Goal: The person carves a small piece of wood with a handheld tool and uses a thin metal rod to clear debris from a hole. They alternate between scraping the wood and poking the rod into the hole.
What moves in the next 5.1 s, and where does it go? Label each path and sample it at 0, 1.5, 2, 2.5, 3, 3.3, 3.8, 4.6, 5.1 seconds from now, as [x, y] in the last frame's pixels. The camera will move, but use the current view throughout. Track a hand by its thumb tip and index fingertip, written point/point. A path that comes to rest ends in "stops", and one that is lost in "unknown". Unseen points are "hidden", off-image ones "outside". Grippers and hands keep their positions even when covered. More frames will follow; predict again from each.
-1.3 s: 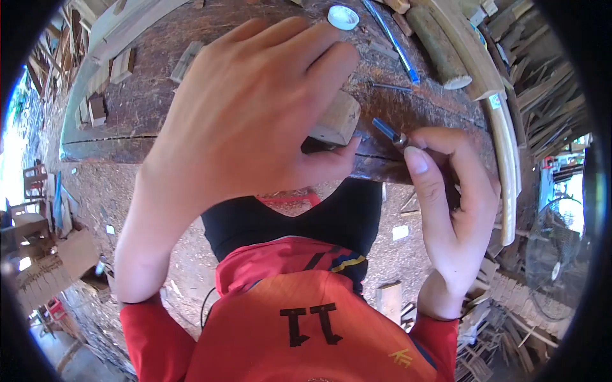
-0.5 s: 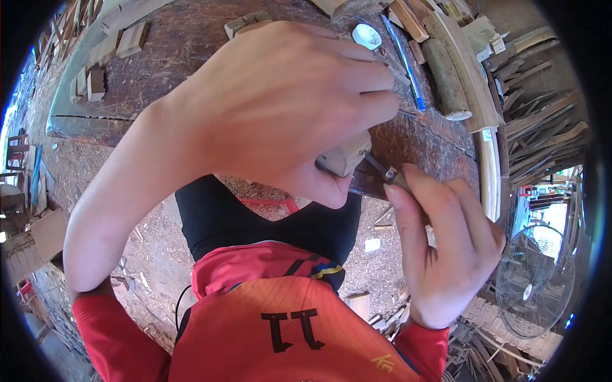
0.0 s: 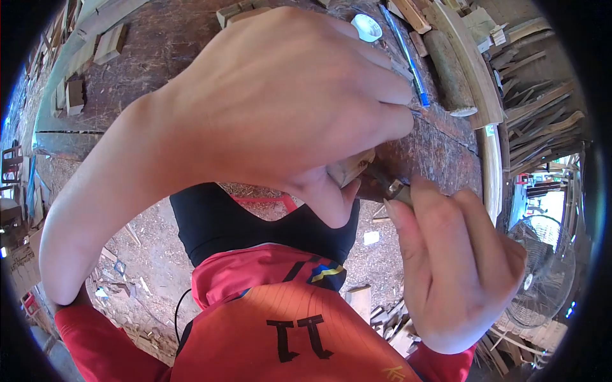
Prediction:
wood-handled carving gouge: [401, 193] [394, 187] [398, 186] [418, 178] [411, 197] [411, 189] [465, 131] stops
thin metal rod: [402, 108] [402, 108] [402, 108] [402, 108] [402, 108] [402, 108] [402, 108] [388, 163] [383, 160]
small wooden block with a hole: [348, 168] [341, 170] [339, 165] [342, 168] [348, 168] [357, 171] [351, 154] stops
left hand: [336, 192]/[382, 133] [305, 178]/[349, 126] [309, 178]/[355, 129] [323, 176]/[357, 129] [347, 192]/[346, 130] [351, 183]/[353, 132] [354, 158]/[348, 119] [350, 160]/[348, 118] [346, 164]/[347, 119]
right hand: [400, 208]/[421, 184] [392, 205]/[403, 185] [388, 202]/[403, 180] [404, 185]/[411, 163] [402, 209]/[408, 185] [405, 202]/[409, 181] [457, 136]/[468, 114] [411, 182]/[418, 153] [412, 181]/[422, 162]

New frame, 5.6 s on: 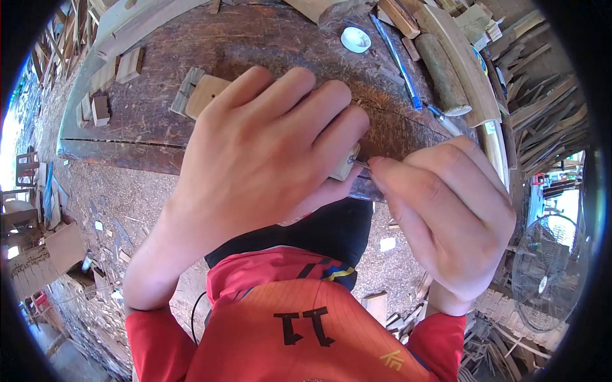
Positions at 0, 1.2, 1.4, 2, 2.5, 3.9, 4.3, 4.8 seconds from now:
wood-handled carving gouge: [447, 124] [447, 124] [447, 124] [447, 124] [447, 124] [396, 178] [400, 179] [387, 173]
thin metal rod: [362, 164] [362, 158] [362, 158] [361, 159] [361, 159] [428, 120] stops
small wooden block with a hole: [344, 165] [343, 161] [342, 163] [347, 153] [345, 153] [344, 162] [204, 96] [204, 98]
left hand: [340, 173]/[332, 129] [337, 182]/[334, 131] [339, 187]/[331, 132] [334, 173]/[334, 127] [344, 173]/[334, 126] [345, 171]/[327, 130] [345, 177]/[325, 128] [341, 169]/[325, 125]
right hand: [392, 186]/[390, 171] [384, 178]/[389, 171] [384, 177]/[389, 171] [384, 180]/[389, 171] [394, 178]/[404, 165] [392, 195]/[397, 172] [383, 205]/[390, 167] [372, 199]/[381, 162]

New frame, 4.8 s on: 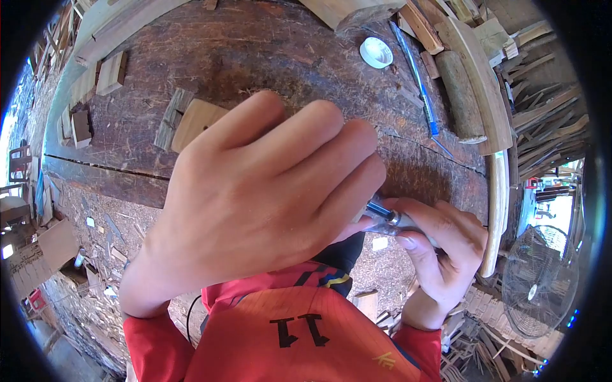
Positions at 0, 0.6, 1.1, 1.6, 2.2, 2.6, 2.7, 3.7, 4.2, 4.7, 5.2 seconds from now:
small wooden block with a hole: [198, 122] [203, 123] [202, 126] [192, 122] [195, 120] [199, 114] [199, 113] [197, 110] [197, 110] [195, 119] [194, 116]
left hand: [354, 209]/[343, 164] [349, 220]/[350, 170] [349, 220]/[348, 172] [353, 223]/[349, 168] [356, 222]/[350, 168] [357, 219]/[347, 162] [358, 220]/[347, 162] [355, 224]/[352, 171] [353, 224]/[352, 170] [349, 222]/[351, 169] [347, 211]/[350, 158]
right hand: [384, 242]/[397, 201] [394, 245]/[407, 213] [399, 248]/[411, 217] [391, 237]/[394, 220] [388, 236]/[401, 209] [389, 237]/[400, 211] [388, 234]/[395, 213] [394, 237]/[398, 220] [391, 240]/[397, 221] [393, 247]/[407, 222] [402, 235]/[412, 210]

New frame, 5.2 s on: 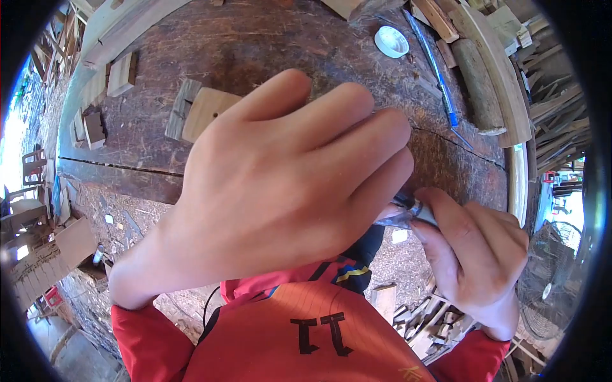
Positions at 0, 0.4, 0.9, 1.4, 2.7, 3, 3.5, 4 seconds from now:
wood-handled carving gouge: [424, 214] [418, 205] [463, 156] [473, 147] [496, 159] stops
thin metal rod: [462, 138] [462, 138] hidden hidden [439, 178] [431, 190] [416, 173] [413, 175]
small wooden block with a hole: [208, 112] [205, 110] [378, 182] [344, 187] [384, 171] [385, 165] stops
left hand: [366, 205]/[369, 150] [369, 209]/[367, 155] [380, 211]/[382, 152] [362, 217]/[374, 148] [369, 208]/[419, 140] [368, 202]/[415, 133] [359, 202]/[400, 128] [359, 200]/[400, 131]
right hand: [422, 229]/[432, 204] [424, 222]/[430, 204] [473, 203]/[468, 182] [488, 181]/[499, 165] [467, 206]/[478, 197] [451, 223]/[468, 207] [435, 201]/[452, 192] [438, 203]/[452, 197]

